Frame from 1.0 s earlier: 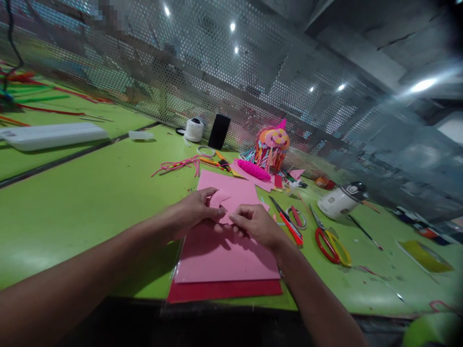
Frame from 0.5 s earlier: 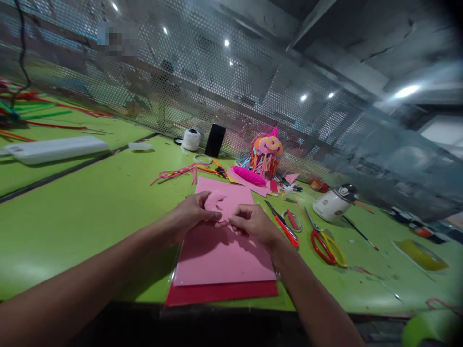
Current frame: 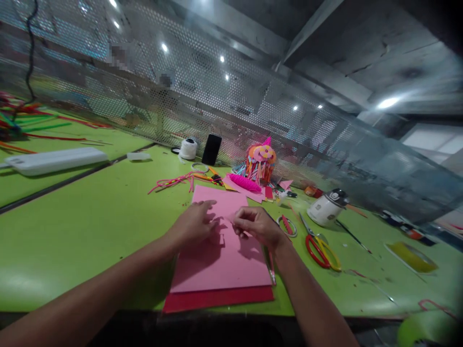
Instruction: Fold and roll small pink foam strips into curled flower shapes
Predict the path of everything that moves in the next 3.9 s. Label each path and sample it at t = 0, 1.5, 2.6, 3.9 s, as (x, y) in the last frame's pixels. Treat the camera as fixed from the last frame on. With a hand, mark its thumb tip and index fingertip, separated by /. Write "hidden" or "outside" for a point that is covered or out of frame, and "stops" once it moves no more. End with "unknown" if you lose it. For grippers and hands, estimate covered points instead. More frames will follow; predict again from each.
small folded pink foam cutout: (224, 223) (229, 214) (224, 213) (226, 217)
left hand: (219, 219)/(219, 202) (232, 212)/(228, 216) (231, 215)/(227, 211) (231, 216)/(227, 209)
right hand: (237, 223)/(239, 227) (235, 210)/(234, 206) (229, 213)/(230, 217) (229, 213)/(235, 206)

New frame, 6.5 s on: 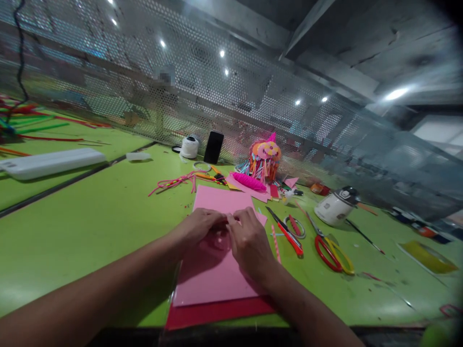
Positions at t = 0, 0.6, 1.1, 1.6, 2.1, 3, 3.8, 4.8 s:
small folded pink foam cutout: (224, 228) (231, 221) (233, 224) (229, 229) (224, 207) (226, 211) (227, 215) (226, 217)
left hand: (231, 217)/(228, 227) (234, 214)/(231, 223) (237, 218)/(232, 226) (227, 249)/(220, 230) (234, 216)/(225, 209) (239, 221)/(244, 222) (238, 225)/(240, 221) (235, 219)/(242, 219)
right hand: (233, 226)/(226, 222) (235, 216)/(236, 224) (236, 217)/(237, 222) (236, 221)/(236, 223) (252, 212)/(248, 212) (252, 220)/(246, 219) (253, 224)/(247, 220) (253, 230)/(247, 219)

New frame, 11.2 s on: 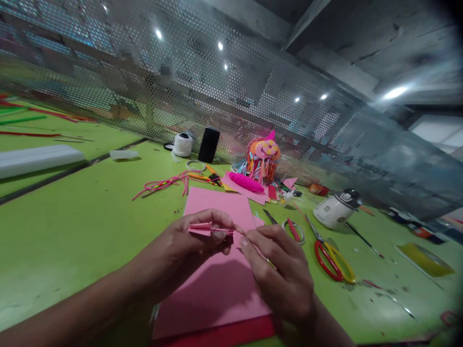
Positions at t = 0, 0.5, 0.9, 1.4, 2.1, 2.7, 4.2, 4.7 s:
left hand: (225, 237)/(233, 230) (225, 238)/(232, 232) (226, 238)/(235, 234) (228, 237)/(235, 233) (229, 236)/(235, 233) (237, 235)/(238, 241) (229, 233)/(217, 235) (229, 231)/(221, 231)
right hand: (245, 262)/(237, 255) (244, 257)/(236, 253) (247, 253)/(237, 245) (249, 251)/(237, 241) (251, 246)/(236, 234) (243, 232)/(233, 234) (232, 234)/(234, 248) (233, 231)/(232, 243)

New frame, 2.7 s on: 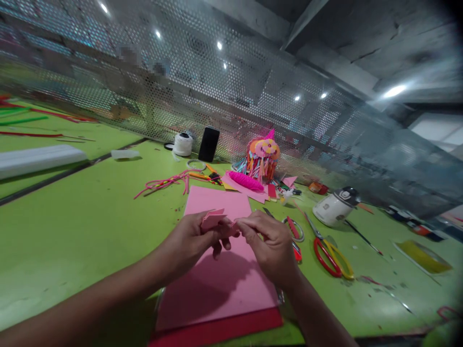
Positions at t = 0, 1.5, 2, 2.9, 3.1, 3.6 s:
small folded pink foam cutout: (218, 222) (215, 223) (216, 222) (215, 226) (209, 225) (222, 233)
left hand: (237, 230)/(238, 237) (229, 229)/(217, 232) (229, 227)/(222, 227) (229, 237)/(222, 236) (220, 227)/(219, 222) (223, 247)/(219, 238)
right hand: (242, 228)/(233, 230) (232, 230)/(234, 243) (233, 227)/(232, 238) (226, 229)/(231, 241) (239, 212)/(237, 224) (227, 230)/(224, 220)

